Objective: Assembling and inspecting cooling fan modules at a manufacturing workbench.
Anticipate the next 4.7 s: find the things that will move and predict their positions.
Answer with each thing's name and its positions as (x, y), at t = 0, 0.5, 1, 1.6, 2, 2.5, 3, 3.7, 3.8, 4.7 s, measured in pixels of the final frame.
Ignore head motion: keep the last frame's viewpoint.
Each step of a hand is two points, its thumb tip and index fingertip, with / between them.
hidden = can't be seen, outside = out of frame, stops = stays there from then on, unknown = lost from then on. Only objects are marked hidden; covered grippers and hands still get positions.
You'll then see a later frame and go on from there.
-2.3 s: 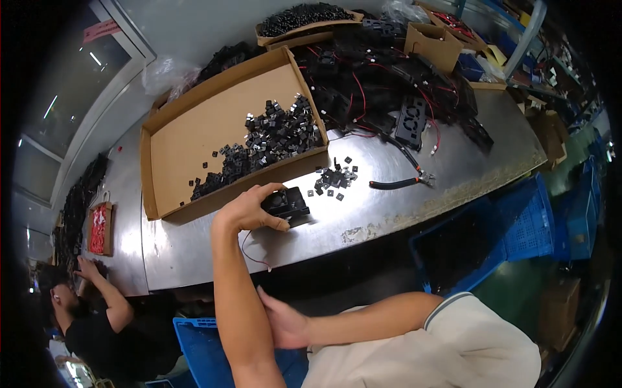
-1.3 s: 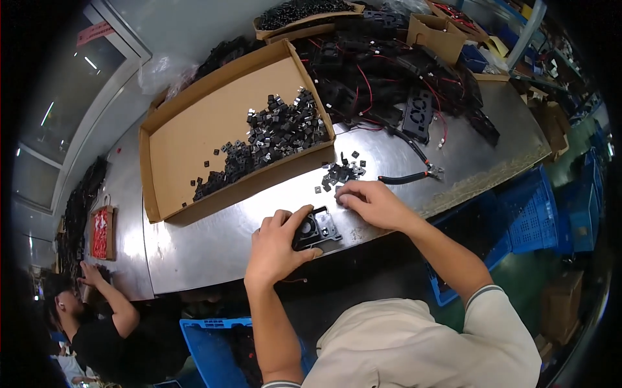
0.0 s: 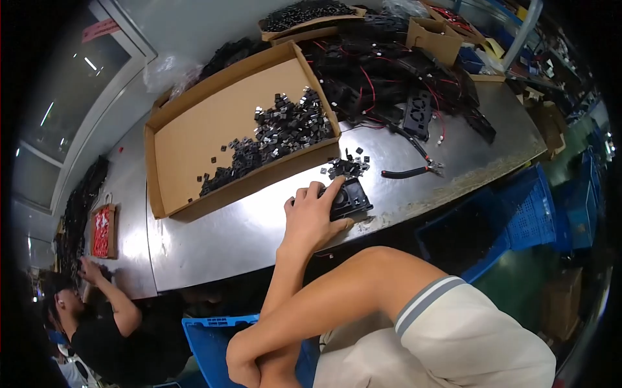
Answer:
black plastic fan module with wires: (342, 201) (313, 228) (313, 227) (312, 225) (308, 227) (308, 227) (324, 215) (313, 227) (320, 225) (324, 223)
black-handled cutting pliers: (416, 162) (416, 162) (416, 162) (416, 162) (416, 162) (416, 162) (416, 162) (416, 162) (416, 162) (389, 154)
left hand: (346, 225)/(341, 180) (321, 249)/(310, 207) (324, 247)/(309, 206) (323, 247)/(312, 204) (323, 247)/(312, 204) (323, 247)/(311, 204) (338, 238)/(321, 198) (319, 247)/(308, 204) (327, 247)/(316, 204) (335, 244)/(319, 203)
right hand: (240, 337)/(222, 332) (285, 366)/(283, 367) (328, 176)/(328, 167) (342, 223)/(337, 213) (346, 227)/(334, 223) (343, 227)/(337, 223) (349, 213)/(346, 209) (384, 193)/(385, 142) (399, 195)/(404, 144) (418, 125)/(377, 117)

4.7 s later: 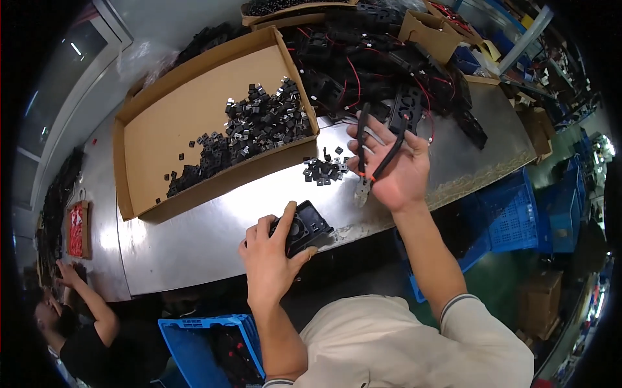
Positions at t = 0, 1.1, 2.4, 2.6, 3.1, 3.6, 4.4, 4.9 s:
black-handled cutting pliers: (374, 160) (313, 201) (317, 206) (316, 206) (320, 208) (315, 210) (316, 213) (316, 215)
right hand: (410, 129)/(363, 115) (361, 156)/(304, 189) (384, 174)/(314, 179) (366, 179)/(312, 176) (375, 180)/(320, 181) (387, 185)/(321, 186) unknown

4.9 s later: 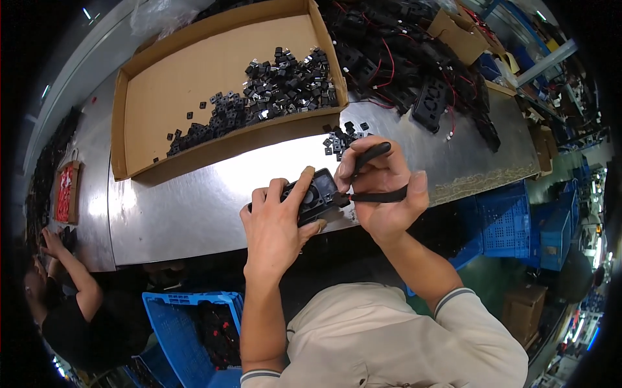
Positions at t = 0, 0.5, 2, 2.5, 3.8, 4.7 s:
black-handled cutting pliers: (364, 182) (370, 179) (364, 179) (367, 176) (339, 290) (335, 297)
right hand: (427, 172)/(355, 144) (445, 171)/(359, 145) (433, 167)/(352, 145) (431, 163)/(354, 141) (323, 336)/(306, 301) (311, 347)/(313, 314)

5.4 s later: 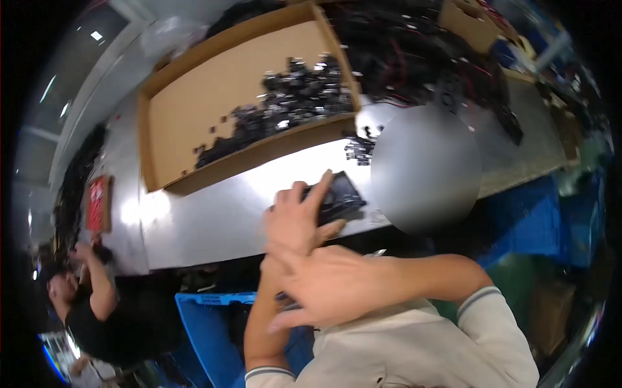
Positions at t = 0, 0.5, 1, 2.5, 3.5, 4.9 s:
black plastic fan module with wires: (328, 201) (358, 196) (344, 206) hidden (339, 200) (339, 202)
black-handled cutting pliers: (326, 286) (436, 166) (418, 166) hidden (394, 180) (389, 180)
left hand: (335, 227)/(330, 175) (369, 218)/(355, 167) (352, 227)/(341, 179) (342, 225)/(322, 194) (343, 224)/(340, 174) (344, 226)/(343, 176)
right hand: (279, 325)/(291, 281) (474, 138)/(414, 129) (495, 138)/(401, 126) (245, 275)/(261, 233) (450, 150)/(378, 163) (437, 156)/(364, 171)

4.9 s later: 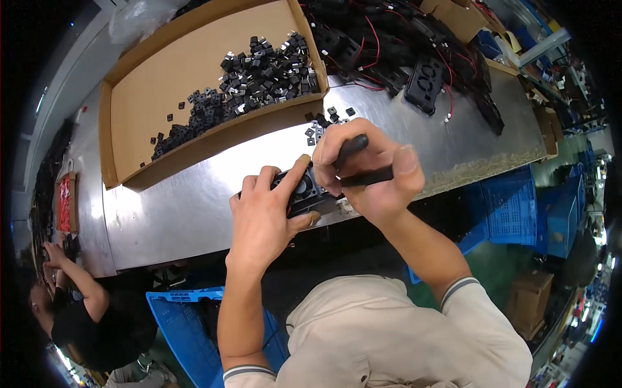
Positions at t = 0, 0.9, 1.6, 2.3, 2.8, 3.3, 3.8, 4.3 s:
black plastic fan module with wires: (298, 191) (300, 190) (301, 189) (301, 189) (301, 189) (299, 189) (302, 178) (304, 188)
black-handled cutting pliers: (352, 168) (364, 170) (360, 170) (357, 166) (355, 170) (361, 175) (339, 211) (410, 162)
left hand: (305, 218)/(303, 163) (306, 216)/(303, 160) (307, 215)/(304, 160) (307, 214)/(302, 158) (308, 214)/(304, 159) (308, 218)/(295, 165) (295, 204)/(329, 157) (313, 219)/(304, 162)
right hand: (411, 140)/(323, 157) (439, 148)/(344, 137) (429, 147)/(340, 137) (430, 143)/(339, 133) (424, 150)/(337, 137) (429, 158)/(343, 160) (355, 238)/(307, 230) (485, 141)/(407, 141)

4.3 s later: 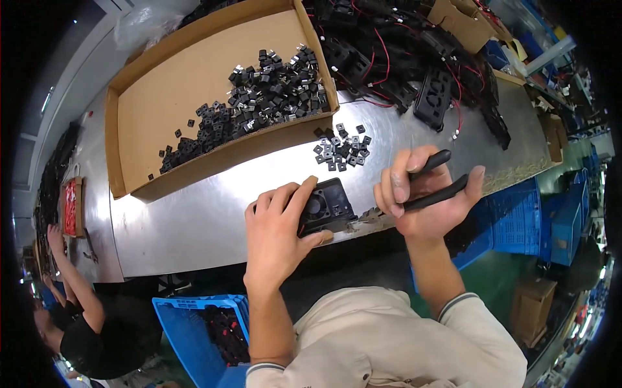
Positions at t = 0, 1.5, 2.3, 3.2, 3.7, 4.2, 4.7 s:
black plastic fan module with wires: (312, 208) (314, 207) (280, 223) (297, 244) (311, 210) stops
black-handled cutting pliers: (418, 191) (368, 199) (363, 190) (331, 221) (433, 184) (363, 197) (370, 201)
left hand: (320, 237)/(313, 182) (320, 228)/(320, 177) (243, 217)/(292, 199) (284, 227)/(309, 219) (319, 233)/(309, 182) (322, 233)/(313, 196) (319, 234)/(317, 183)
right hand: (492, 168)/(416, 172) (428, 179)/(341, 182) (336, 204)/(337, 160) (311, 216)/(308, 199) (511, 170)/(414, 154) (425, 171)/(339, 185) (429, 175)/(342, 185)

